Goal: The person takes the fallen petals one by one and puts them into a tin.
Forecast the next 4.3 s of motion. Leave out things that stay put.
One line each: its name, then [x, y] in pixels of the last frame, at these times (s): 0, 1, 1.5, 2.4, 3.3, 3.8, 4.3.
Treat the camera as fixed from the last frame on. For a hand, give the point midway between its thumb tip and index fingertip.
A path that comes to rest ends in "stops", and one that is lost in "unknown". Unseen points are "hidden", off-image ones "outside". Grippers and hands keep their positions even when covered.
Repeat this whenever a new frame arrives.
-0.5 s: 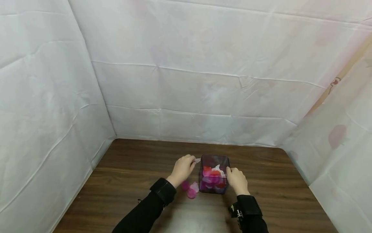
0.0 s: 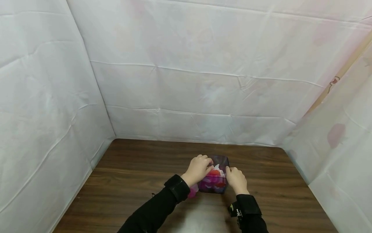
magenta petal: [191, 194] [190, 182] [190, 177] [203, 159] [216, 154] hidden hidden

